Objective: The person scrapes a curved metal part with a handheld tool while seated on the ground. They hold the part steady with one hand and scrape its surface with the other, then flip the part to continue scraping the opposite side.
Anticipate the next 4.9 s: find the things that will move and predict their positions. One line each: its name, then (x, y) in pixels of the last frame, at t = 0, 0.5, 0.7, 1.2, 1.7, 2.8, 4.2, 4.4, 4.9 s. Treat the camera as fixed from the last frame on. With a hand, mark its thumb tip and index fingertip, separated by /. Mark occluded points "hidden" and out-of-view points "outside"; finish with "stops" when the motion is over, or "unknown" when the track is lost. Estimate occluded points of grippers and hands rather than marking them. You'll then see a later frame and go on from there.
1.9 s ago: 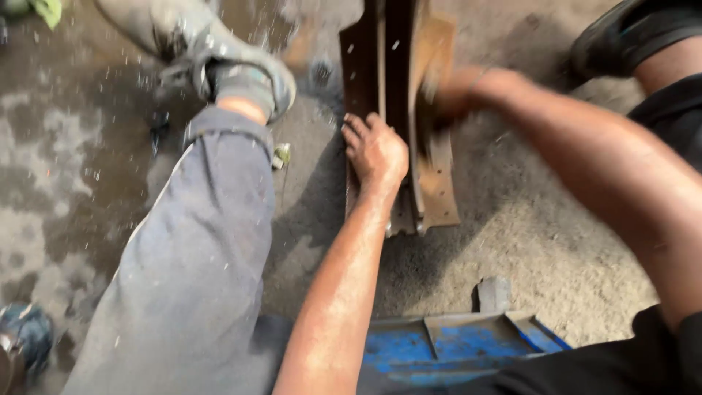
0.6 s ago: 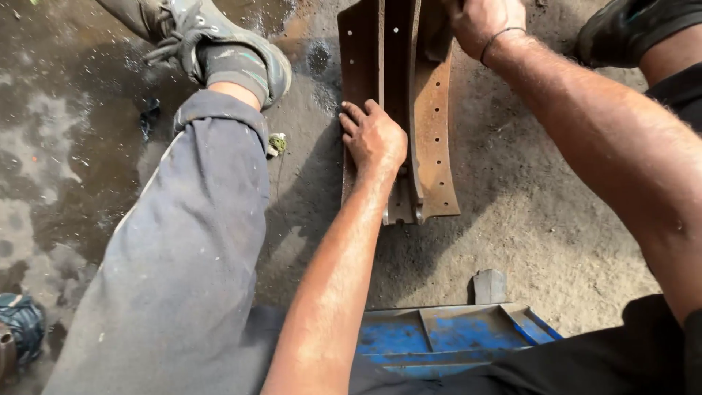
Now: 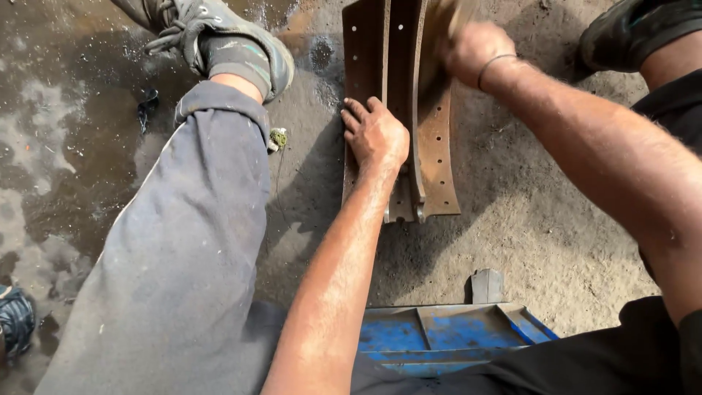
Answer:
folded piece of sandpaper: (441, 46) (442, 62) (437, 118) (470, 83) (457, 95) (438, 146) (443, 210) (434, 157) (453, 192)
right hand: (432, 64)/(446, 71) (428, 68)/(448, 79) (431, 121)/(458, 130) (459, 70)/(474, 76) (448, 94)/(458, 109) (419, 153)/(428, 167) (428, 194)/(439, 205) (418, 173)/(429, 186) (422, 179)/(432, 189)

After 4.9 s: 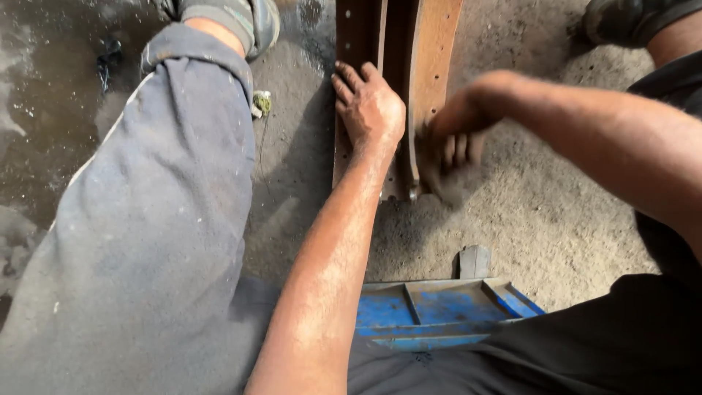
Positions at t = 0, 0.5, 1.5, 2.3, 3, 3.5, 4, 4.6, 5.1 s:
folded piece of sandpaper: (448, 170) (435, 144) (430, 119) (442, 37) (438, 71) hidden hidden (437, 16) (435, 18)
right hand: (418, 155)/(425, 167) (419, 146)/(426, 158) (422, 133)/(434, 145) (430, 60)/(437, 66) (425, 82)/(443, 91) unknown

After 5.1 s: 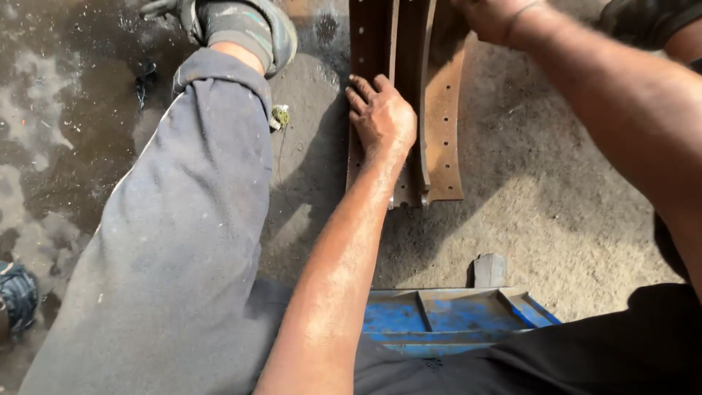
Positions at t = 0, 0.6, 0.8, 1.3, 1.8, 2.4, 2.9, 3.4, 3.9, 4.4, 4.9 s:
rusty curved metal brake shoe: (407, 83) (412, 80) (411, 79) (413, 78) (411, 71) (421, 61) (417, 45) (445, 19) (424, 6) outside outside
folded piece of sandpaper: (450, 16) (449, 14) (457, 166) (456, 138) outside outside outside (651, 147) stops
left hand: (390, 99)/(374, 81) (392, 93)/(377, 77) (394, 97)/(377, 78) (394, 92)/(378, 76) (393, 90)/(376, 74) (405, 86)/(381, 64) (416, 104)/(385, 110) (340, 169)/(362, 113) (343, 144)/(370, 101) (385, 44)/(361, 24) outside
right hand: (446, 31)/(451, 37) (445, 35)/(452, 35) (450, 157)/(469, 158) (453, 130)/(477, 130) outside (618, 21)/(596, 0) outside (604, 88)/(611, 59) (480, 145)/(473, 110) (521, 38)/(541, 21) unknown

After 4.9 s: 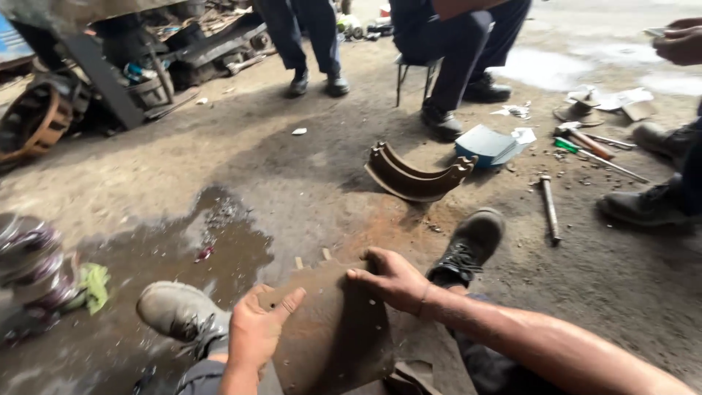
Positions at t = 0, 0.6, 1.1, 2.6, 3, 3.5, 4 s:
rusty curved metal brake shoe: (329, 324) (334, 299) (316, 300) (300, 282) (305, 286) (301, 294) (308, 292)
folded piece of sandpaper: (415, 379) (415, 379) (415, 379) (331, 314) (315, 317) (354, 291) (352, 309)
left hand: (299, 290)/(283, 297) (300, 257)/(289, 232) (306, 252)/(274, 251) (266, 250)/(240, 275) (276, 252)/(243, 264) (277, 253)/(248, 265) (280, 252)/(248, 261)
right hand: (347, 271)/(356, 266) (341, 255)/(350, 244) (323, 264)/(332, 254) (332, 329)/(340, 315) (318, 325)/(323, 323) (346, 309)/(345, 282) (320, 333)/(323, 302)

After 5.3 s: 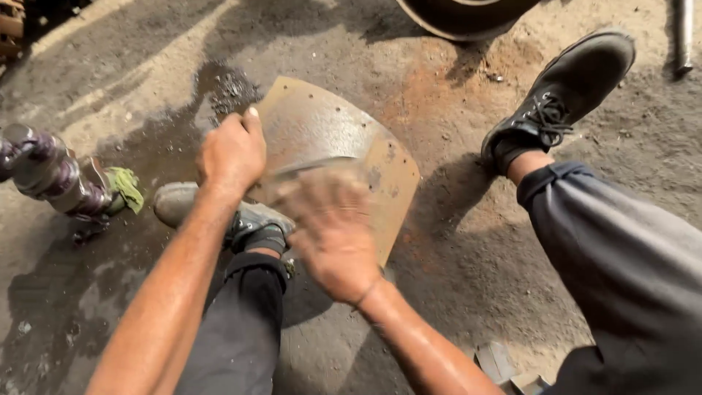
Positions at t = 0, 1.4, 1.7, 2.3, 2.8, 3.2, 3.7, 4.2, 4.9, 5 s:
rusty curved metal brake shoe: (331, 159) (325, 158) (323, 164) (321, 163) (322, 175) (322, 175) (315, 168) (330, 167) (320, 174) (326, 170)
folded piece of sandpaper: (313, 184) (323, 172) (391, 199) (411, 195) (397, 215) (399, 214) (364, 173) (309, 183) (377, 183) (324, 183)
left hand: (252, 110)/(246, 127) (246, 115)/(237, 132) (249, 117)/(237, 137) (241, 117)/(231, 136) (249, 122)/(237, 137) (246, 125)/(232, 142) (237, 121)/(226, 138) (257, 125)/(239, 142) stops
right hand: (325, 219)/(327, 189) (333, 202)/(339, 179) (373, 204)/(386, 184) (406, 191)/(383, 190) (399, 189)/(383, 186) (399, 190)/(380, 198) (354, 193)/(357, 172) (294, 224)/(304, 180) (361, 188)/(375, 159) (319, 221)/(323, 188)

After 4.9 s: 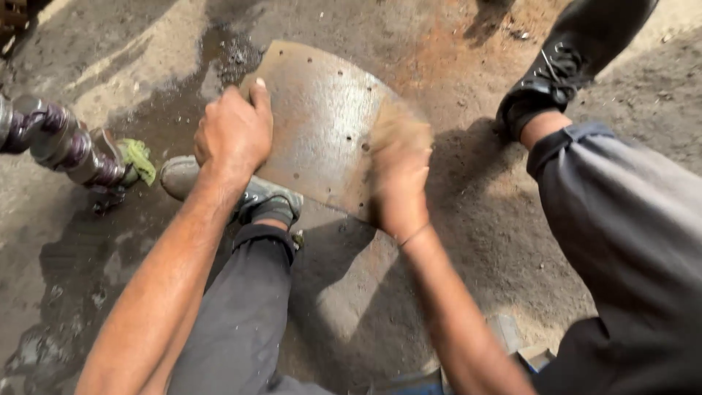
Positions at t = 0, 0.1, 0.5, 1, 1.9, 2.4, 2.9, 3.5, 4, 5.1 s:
rusty curved metal brake shoe: (335, 132) (340, 126) (346, 121) (337, 142) (307, 165) (350, 188) (376, 185) (337, 144) (331, 141) (334, 128)
folded piece of sandpaper: (397, 140) (338, 140) (323, 128) (301, 68) (281, 134) (304, 166) (295, 139) (281, 100) (284, 123) (270, 46)
left hand: (259, 82)/(244, 103) (262, 80)/(247, 98) (260, 80)/(263, 85) (190, 57)/(225, 46) (176, 83)/(237, 126) (256, 133)/(276, 160) (276, 137)/(281, 136) (205, 55)/(252, 109) (195, 50)/(242, 114) (189, 62)/(224, 38)
right hand: (379, 146)/(395, 113) (333, 182)/(337, 146) (313, 168)/(318, 123) (254, 116)/(252, 78) (292, 163)/(247, 123) (297, 175)/(272, 121) unknown

